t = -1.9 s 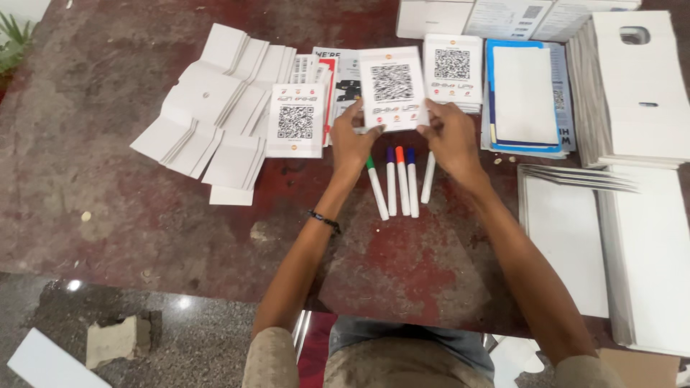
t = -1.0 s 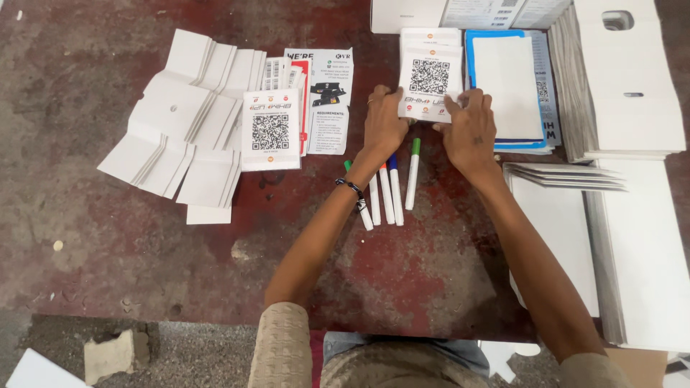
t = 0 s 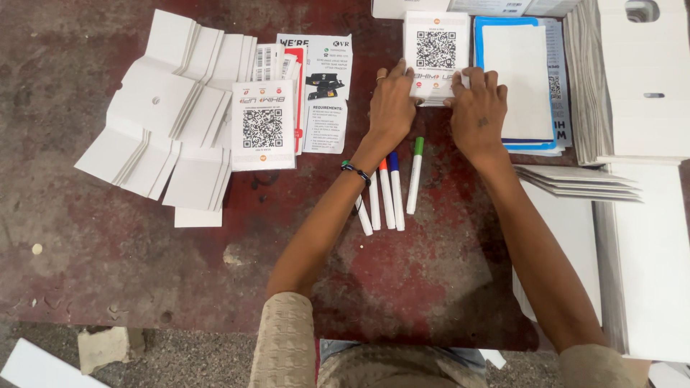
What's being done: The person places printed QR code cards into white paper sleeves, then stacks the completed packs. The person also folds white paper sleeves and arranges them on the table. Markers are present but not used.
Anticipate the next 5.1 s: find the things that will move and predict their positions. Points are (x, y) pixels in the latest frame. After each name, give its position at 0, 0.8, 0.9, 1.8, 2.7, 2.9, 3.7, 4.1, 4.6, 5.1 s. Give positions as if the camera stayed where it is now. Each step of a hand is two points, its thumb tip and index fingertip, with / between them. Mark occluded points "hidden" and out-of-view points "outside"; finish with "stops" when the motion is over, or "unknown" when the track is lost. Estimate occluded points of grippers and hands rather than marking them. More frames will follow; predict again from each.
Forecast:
QR code card pack: (263, 125) (261, 126) (260, 124) (267, 122) (399, 75) (428, 73) (434, 68) (433, 63) (421, 70) (421, 70)
left hand: (410, 101)/(408, 70) (243, 131)/(232, 115) (229, 140)/(219, 129) (242, 154)/(229, 137) (387, 119)/(368, 77) (416, 123)/(400, 91) (411, 108)/(402, 87) (408, 102)/(400, 79) (365, 108)/(359, 90) (157, 136)/(123, 121)
right hand: (450, 100)/(456, 77) (399, 122)/(385, 90) (360, 136)/(347, 115) (296, 163)/(297, 143) (421, 129)/(425, 103) (449, 128)/(455, 103) (456, 114)/(456, 92) (455, 110)/(453, 84) (454, 117)/(447, 86) (428, 116)/(435, 84)

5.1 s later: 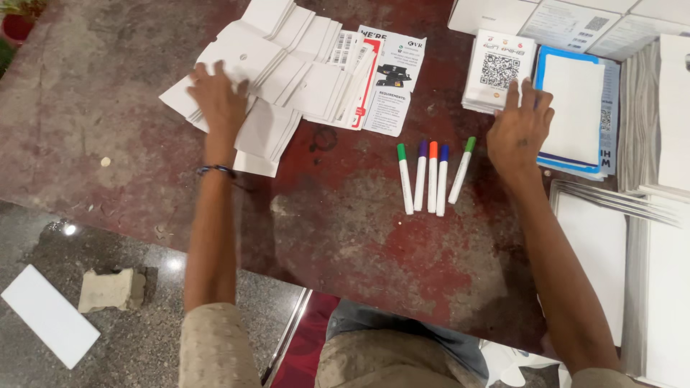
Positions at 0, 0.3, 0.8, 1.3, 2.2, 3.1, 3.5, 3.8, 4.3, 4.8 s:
white die-cut paper sleeve: (239, 63) (236, 62) (262, 79) (277, 135) (317, 148) (502, 209) (529, 190) (552, 219) (497, 225) (458, 158)
bunch of colored markers: (433, 178) (433, 178) (433, 178) (433, 178) (433, 178) (433, 178) (433, 178) (443, 182) (413, 174) (370, 175)
left hand: (245, 88)/(221, 69) (215, 108)/(187, 90) (236, 136)/(213, 103) (208, 166)/(239, 129) (255, 138)/(282, 118) (478, 159)/(511, 142) (494, 139)/(497, 76) (473, 190)/(478, 151) (430, 184)/(435, 157) (389, 170)/(391, 144)
right hand: (500, 115)/(515, 86) (471, 112)/(486, 80) (440, 123)/(453, 90) (362, 160)/(371, 108) (383, 204)/(369, 147) (489, 293)/(529, 241) (515, 269)/(556, 220) (516, 299)/(580, 259) (469, 301)/(523, 259) (433, 223)/(481, 175)

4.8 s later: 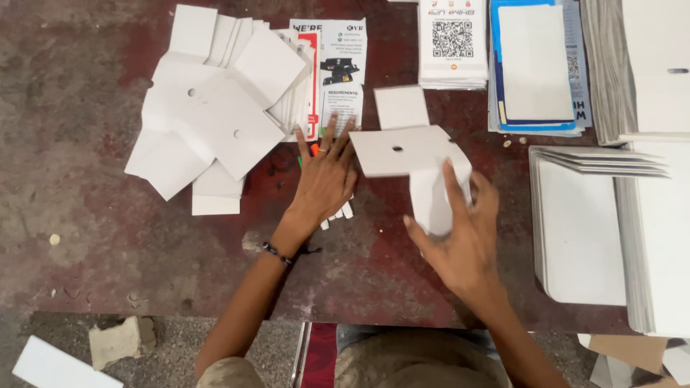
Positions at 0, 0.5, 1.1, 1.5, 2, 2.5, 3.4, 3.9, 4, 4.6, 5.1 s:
white die-cut paper sleeve: (417, 149) (391, 43) (385, 81) (380, 86) (384, 84) (379, 86) (382, 87) (382, 87) (382, 87) hidden hidden
white die-cut paper sleeve: (224, 120) (224, 120) (224, 120) (224, 120) (224, 120) (224, 120) (219, 126) (372, 69) (387, 67) (388, 78) (387, 76)
bunch of colored markers: (329, 186) (314, 195) (300, 197) (304, 199) (295, 190) stops
printed hiring flyer: (340, 78) (330, 90) (309, 101) (307, 100) (307, 76) (299, 77) stops
red-bordered barcode leaflets: (303, 88) (296, 96) (278, 104) (278, 101) (272, 87) stops
left hand: (351, 169)/(347, 140) (334, 168)/(325, 140) (293, 177)/(282, 154) (308, 161)/(294, 140) (329, 115)/(313, 89) (314, 113)/(306, 91) (303, 154)/(311, 130) (379, 166)/(397, 145) (376, 158)/(395, 136) (354, 183)/(368, 135) (370, 179)/(373, 145)
right hand: (407, 224)/(446, 162) (373, 133)/(429, 68) (364, 151)/(404, 106) (353, 143)/(385, 107) (361, 142)/(369, 104) (356, 146)/(364, 110) (358, 138)/(353, 110) (427, 151)/(433, 124) (423, 156)/(427, 131) (409, 180)/(399, 158) (407, 178)/(402, 160)

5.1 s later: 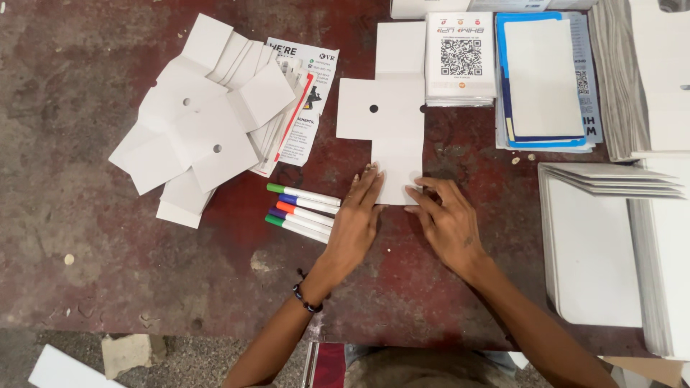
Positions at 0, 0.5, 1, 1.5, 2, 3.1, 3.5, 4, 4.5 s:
white die-cut paper sleeve: (209, 133) (209, 133) (209, 133) (202, 146) (250, 204) (400, 117) (394, 118) (393, 109) (384, 108)
left hand: (377, 207)/(380, 174) (364, 206)/(380, 174) (368, 177)/(370, 158) (291, 139)/(288, 105) (346, 219)/(358, 210) (368, 214)/(370, 220) (362, 211)/(381, 193) (364, 204)/(375, 195) (280, 165)/(285, 141)
right hand: (414, 207)/(408, 189) (424, 204)/(407, 185) (419, 202)/(407, 184) (413, 206)/(408, 188) (406, 216)/(422, 172) (427, 205)/(430, 181) (414, 204)/(419, 184) (425, 200)/(417, 180) (417, 201)/(414, 185)

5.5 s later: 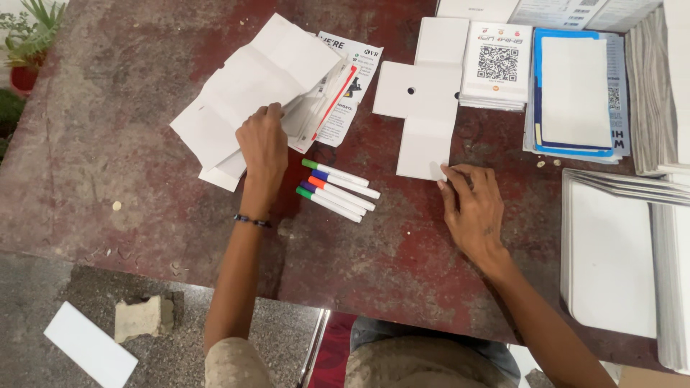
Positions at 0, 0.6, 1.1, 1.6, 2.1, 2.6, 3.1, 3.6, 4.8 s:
white die-cut paper sleeve: (253, 88) (374, 124) (428, 97) (437, 112) (432, 97) stops
white die-cut paper sleeve: hidden (253, 96) (253, 96) (253, 96) (253, 96) (253, 96) (253, 96) (253, 96) (427, 103)
left hand: (271, 121)/(278, 112) (329, 136)/(355, 126) (368, 107)/(383, 91) (371, 148)/(390, 105) (396, 201)/(415, 172) (392, 197)/(412, 164) (384, 169)/(391, 157) (289, 133)/(281, 104) (365, 121)/(384, 111)
right hand: (442, 183)/(444, 167) (473, 177)/(501, 148) (491, 193)/(470, 183) (463, 187)/(459, 185) (458, 197)/(442, 181) (459, 199)/(444, 187) (453, 197)/(441, 186) (451, 191)/(441, 181) (498, 195)/(491, 183)

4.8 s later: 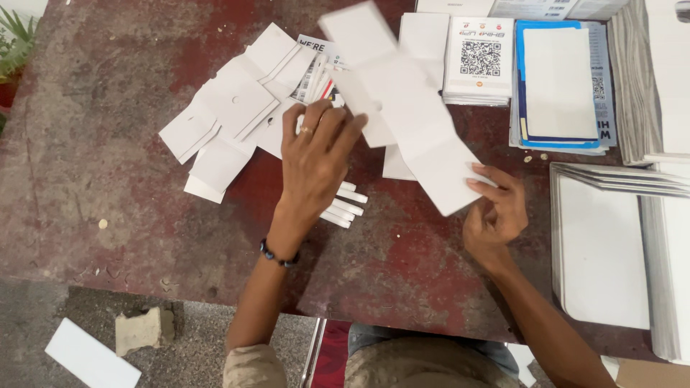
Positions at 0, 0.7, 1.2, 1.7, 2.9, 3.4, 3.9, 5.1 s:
white die-cut paper sleeve: (401, 105) (421, 104) (416, 91) (407, 93) (395, 89) stops
white die-cut paper sleeve: (234, 95) (234, 95) (234, 95) (234, 95) (246, 99) (244, 98) (295, 149) (417, 106)
left hand: (342, 125)/(360, 114) (347, 138)/(369, 98) (394, 199)/(406, 174) (384, 194)/(396, 165) (288, 123)/(280, 108) (274, 140)/(277, 115) (314, 155)/(321, 144) (354, 146)/(365, 113)
right hand: (482, 191)/(474, 180) (443, 186)/(434, 175) (441, 191)/(432, 180) (448, 194)/(433, 183) (436, 193)/(426, 185) (438, 190)/(427, 181) (432, 186)/(458, 155) (444, 194)/(433, 168)

